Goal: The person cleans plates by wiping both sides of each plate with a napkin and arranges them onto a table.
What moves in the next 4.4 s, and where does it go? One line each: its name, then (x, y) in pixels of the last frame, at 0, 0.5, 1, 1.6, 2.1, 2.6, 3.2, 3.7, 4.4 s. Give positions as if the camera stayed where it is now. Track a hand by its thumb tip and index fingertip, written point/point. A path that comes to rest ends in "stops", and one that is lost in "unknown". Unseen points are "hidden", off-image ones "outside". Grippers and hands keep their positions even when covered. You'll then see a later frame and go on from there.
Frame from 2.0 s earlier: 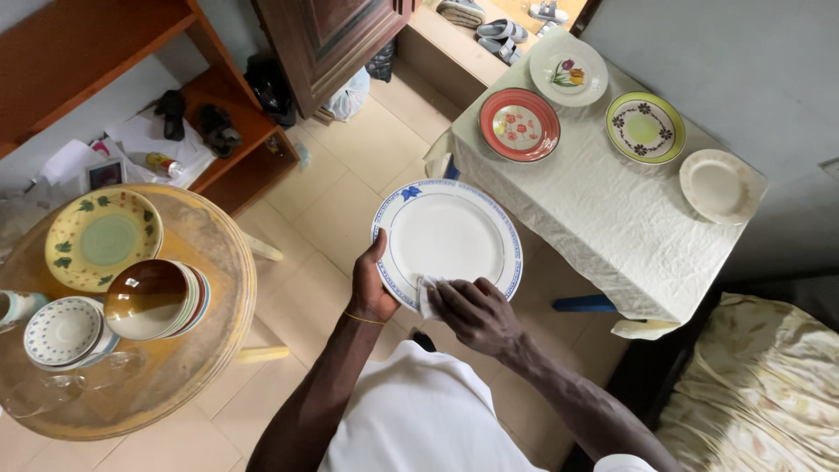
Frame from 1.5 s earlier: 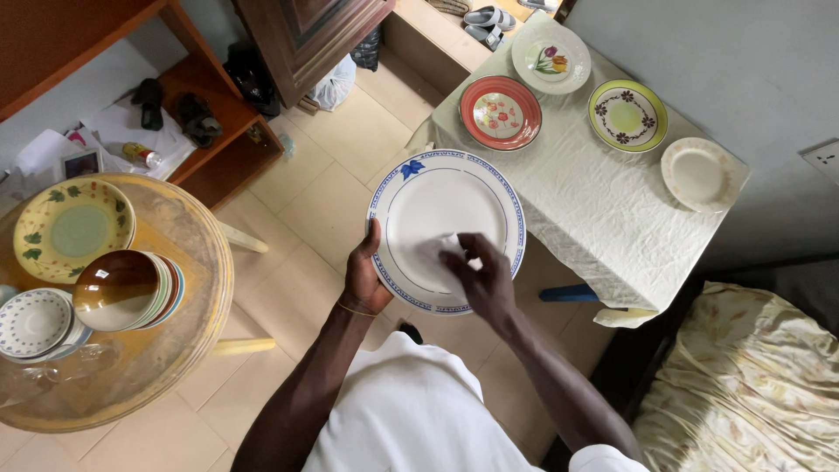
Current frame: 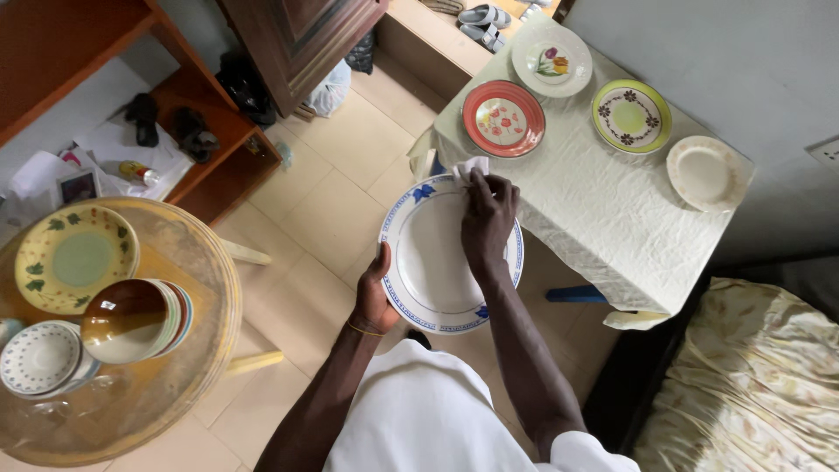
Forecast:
white plate with blue rim: (450, 253) (379, 229) (273, 221) (232, 229) (249, 268) (224, 345) (87, 428) (45, 437) (59, 406)
white napkin: (471, 169) (305, 221) (286, 178) (160, 190) (148, 357) (256, 339) (175, 368) (96, 333) hidden
left hand: (383, 244)/(407, 231) (301, 227)/(335, 218) (182, 236)/(230, 209) (139, 267)/(187, 233) (161, 314)/(203, 279) (126, 409)/(168, 352) outside/(25, 451) outside outside
right hand: (466, 193)/(464, 171) (333, 254)/(319, 231) (344, 202)/(313, 179) (234, 209)/(204, 190) (228, 362)/(181, 343) (312, 325)/(286, 316) (194, 336)/(189, 326) (149, 326)/(146, 316) (148, 332)/(150, 333)

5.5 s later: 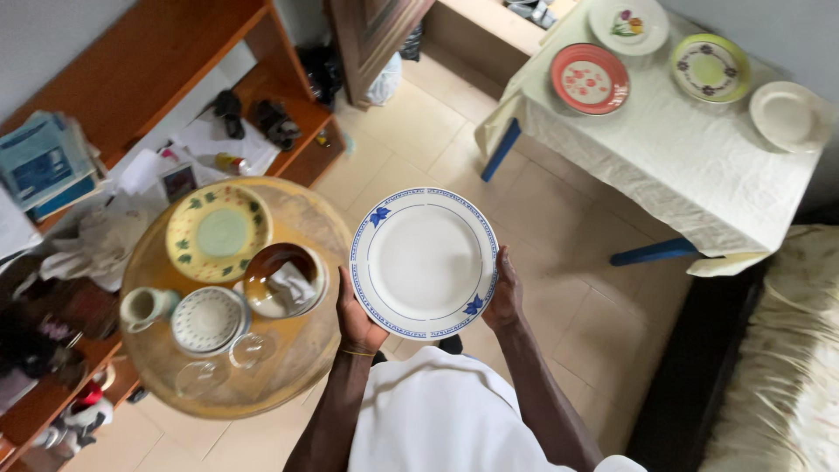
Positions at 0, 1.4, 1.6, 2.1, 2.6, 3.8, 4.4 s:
white plate with blue rim: (425, 264) (605, 144) (619, 127) (677, 98) (714, 86) (661, 82) (654, 87)
left hand: (339, 268)/(378, 248) (551, 107)/(570, 116) (565, 84)/(587, 97) (645, 54)/(642, 57) (683, 52)/(673, 54) (632, 51)/(620, 67) (625, 62)/(618, 78)
right hand: (507, 249)/(479, 240) (686, 160)/(659, 153) (696, 147)/(674, 142) (750, 116)/(724, 117) (788, 92)/(757, 96) (715, 85)/(701, 94) (703, 88)/(693, 99)

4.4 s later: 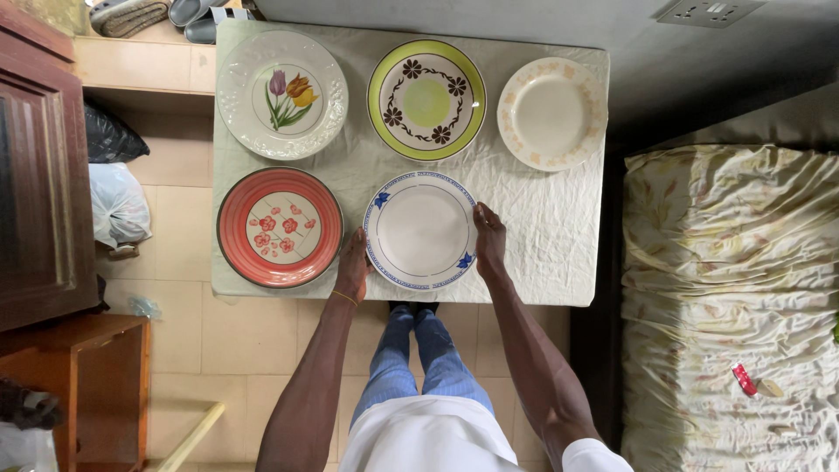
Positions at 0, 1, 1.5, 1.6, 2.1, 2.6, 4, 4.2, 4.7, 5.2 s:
white plate with blue rim: (419, 229) (418, 228) (418, 214) (416, 213) (421, 215) (423, 214) (437, 261) stops
left hand: (361, 231)/(371, 227) (374, 241)/(359, 224) (381, 249)/(365, 233) (384, 247)/(366, 230) (375, 245)/(366, 229) (379, 250)/(373, 234) outside outside outside outside
right hand: (477, 207)/(477, 205) (457, 227)/(473, 201) (463, 226)/(479, 203) (461, 232)/(478, 209) (472, 238)/(482, 221) (476, 237)/(486, 221) outside outside outside outside

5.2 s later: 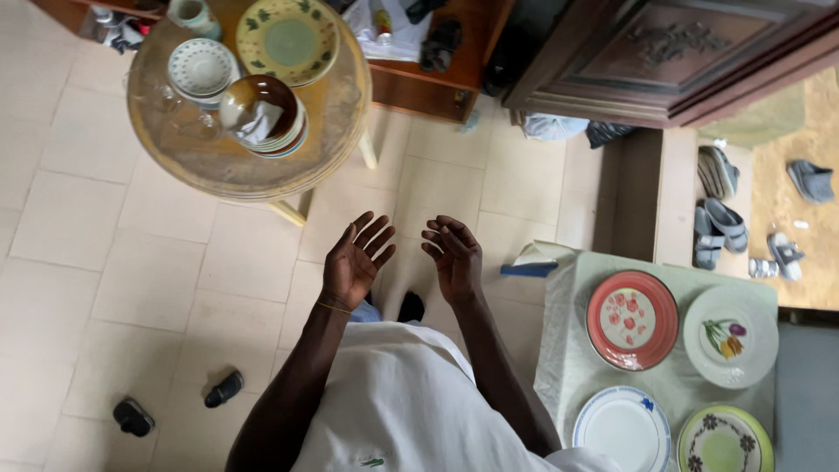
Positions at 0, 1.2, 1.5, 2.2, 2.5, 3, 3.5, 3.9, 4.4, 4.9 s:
white napkin: (260, 122) (260, 122) (269, 116) (267, 104) (260, 95) (240, 107) (248, 133) (257, 124) (311, 80) (324, 76)
left hand: (350, 225)/(371, 213) (186, 114)/(207, 108) (256, 118)/(252, 111) (251, 101)/(242, 90) (240, 97)/(234, 90) (224, 116)/(219, 115) (227, 138)/(219, 138) (254, 134)/(240, 99) (303, 76)/(304, 72) (298, 69)/(299, 67)
right hand: (448, 227)/(442, 217) (268, 132)/(268, 128) (269, 118)/(273, 118) (276, 110)/(277, 110) (268, 87)/(265, 86) (255, 104)/(254, 100) (245, 128)/(255, 109) (266, 127)/(267, 117) (313, 74)/(315, 62) (317, 59)/(317, 57)

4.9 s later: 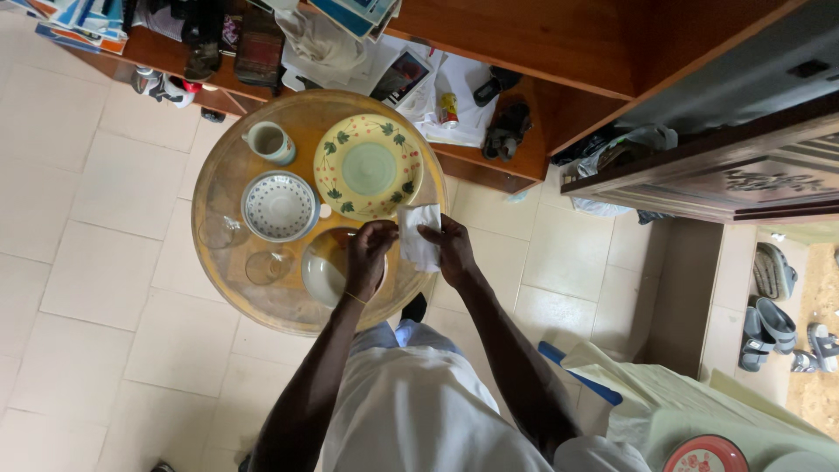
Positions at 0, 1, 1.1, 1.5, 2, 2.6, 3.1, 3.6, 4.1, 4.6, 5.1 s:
white napkin: (421, 237) (401, 201) (402, 202) (413, 197) (497, 278) (595, 438) (534, 462) (621, 421) (610, 402) (645, 410) outside
yellow plate with leaf pattern: (368, 167) (372, 176) (373, 175) (375, 165) (451, 249) (539, 408) (570, 469) (578, 463) (600, 468) outside (646, 453)
left hand: (394, 232)/(394, 226) (349, 172)/(331, 152) (348, 171)/(333, 152) (327, 149)/(309, 127) (400, 236)/(409, 206) (483, 359)/(511, 352) (521, 394)/(550, 411) (549, 388)/(569, 395) (572, 385)/(592, 405) (590, 390)/(607, 409) (616, 382)/(631, 389)
right hand: (420, 228)/(416, 220) (403, 198)/(406, 195) (402, 199)/(405, 194) (416, 193)/(423, 180) (508, 279)/(509, 265) (609, 442)/(615, 424) outside/(533, 462) (590, 440)/(619, 419) (582, 413)/(610, 402) (618, 425)/(654, 421) outside/(594, 464)

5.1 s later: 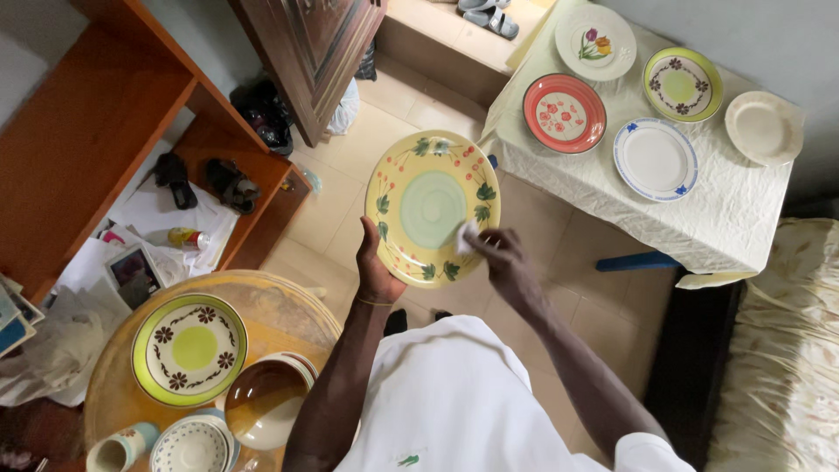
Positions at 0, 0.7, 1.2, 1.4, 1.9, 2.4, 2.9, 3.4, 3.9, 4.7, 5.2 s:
white napkin: (468, 239) (457, 164) (457, 259) (426, 258) (474, 199) (480, 223) (419, 179) (448, 281) (473, 170) (416, 187) (470, 200)
yellow plate with leaf pattern: (433, 208) (457, 226) (449, 211) (460, 211) (456, 214) (454, 208) (464, 218) (453, 212) (466, 216) (453, 208) (438, 204)
left hand: (362, 219)/(395, 197) (388, 228)/(418, 212) (379, 219)/(410, 200) (389, 220)/(425, 205) (395, 221)/(424, 204) (391, 218)/(419, 200) (401, 225)/(427, 207) (386, 218)/(410, 198) (402, 218)/(427, 200) (389, 215)/(417, 201) (373, 211)/(400, 193)
right hand: (480, 263)/(455, 246) (475, 183)/(456, 164) (480, 271)/(458, 250) (447, 274)/(423, 258) (484, 223)/(474, 198) (488, 249)/(481, 221) (429, 208)/(421, 178) (484, 291)/(449, 280) (484, 195)/(471, 172) (438, 212)/(420, 184) (486, 221)/(471, 197)

